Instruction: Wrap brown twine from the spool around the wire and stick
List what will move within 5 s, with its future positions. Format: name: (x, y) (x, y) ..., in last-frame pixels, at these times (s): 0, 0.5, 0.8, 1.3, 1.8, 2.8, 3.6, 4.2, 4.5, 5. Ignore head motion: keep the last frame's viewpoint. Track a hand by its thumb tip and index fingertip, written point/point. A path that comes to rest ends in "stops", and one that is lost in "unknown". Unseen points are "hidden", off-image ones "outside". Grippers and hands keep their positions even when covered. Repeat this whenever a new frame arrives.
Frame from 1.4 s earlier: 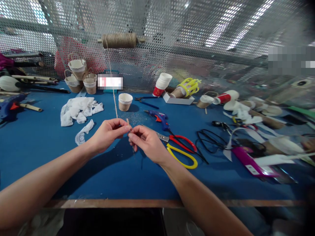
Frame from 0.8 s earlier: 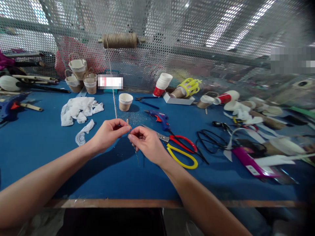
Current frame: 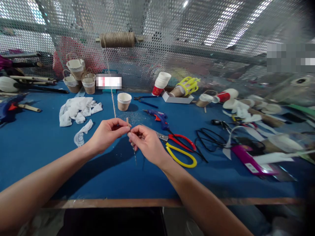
thin twine-wrapped wire stick: (132, 140) (131, 140) (131, 141) (133, 144) (132, 141) (132, 141) (131, 138) (129, 151) (129, 141) (124, 164)
brown twine strand: (113, 102) (113, 102) (114, 102) (114, 102) (113, 102) (113, 103) (112, 102) (112, 107) (109, 105) (108, 122)
left hand: (131, 128)/(128, 129) (131, 128)/(127, 131) (131, 128)/(128, 132) (130, 129)/(127, 131) (131, 130)/(128, 133) (131, 128)/(128, 131) (129, 130)/(125, 132) (127, 139)/(125, 141) (129, 129)/(124, 133) (126, 149)/(121, 149)
right hand: (128, 134)/(130, 136) (128, 135)/(129, 137) (127, 136)/(131, 138) (128, 138)/(131, 139) (128, 136)/(128, 139) (128, 132)/(131, 135) (125, 136)/(130, 138) (124, 147)/(128, 148) (125, 136)/(128, 138) (119, 156)/(122, 153)

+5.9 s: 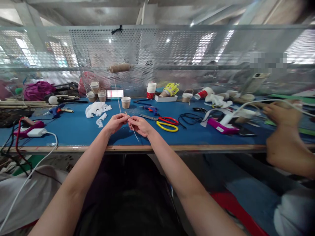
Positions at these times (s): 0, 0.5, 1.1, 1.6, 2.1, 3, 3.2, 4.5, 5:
thin twine-wrapped wire stick: (131, 126) (131, 122) (131, 125) (131, 125) (131, 124) (129, 126) (130, 126) (131, 125) (130, 134)
left hand: (129, 118)/(127, 119) (129, 118)/(129, 118) (128, 118)/(127, 119) (128, 117)/(126, 118) (127, 116)/(126, 118) (128, 117)/(126, 119) (128, 118)/(126, 119) (127, 118)/(126, 119) (130, 127)/(129, 129)
right hand: (127, 120)/(130, 122) (129, 120)/(131, 121) (127, 120)/(129, 122) (126, 119)/(128, 122) (126, 120)/(128, 122) (126, 120)/(127, 122) (126, 121)/(128, 123) (126, 121)/(128, 123) (122, 111)/(124, 114)

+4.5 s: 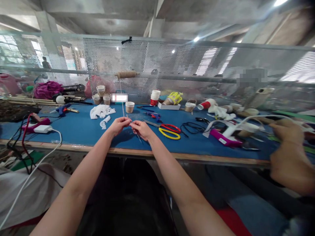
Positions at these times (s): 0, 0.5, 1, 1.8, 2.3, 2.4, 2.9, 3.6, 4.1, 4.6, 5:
thin twine-wrapped wire stick: (134, 128) (132, 137) (126, 125) (133, 127) (133, 127) (133, 127) (134, 129) (133, 127) stops
left hand: (131, 121)/(130, 122) (134, 130)/(132, 132) (124, 116)/(122, 119) (131, 120)/(129, 121) stops
right hand: (130, 124)/(131, 127) (126, 114)/(127, 117) (132, 138)/(128, 139) (128, 123)/(128, 125) (130, 123)/(130, 125) (130, 123)/(130, 125) stops

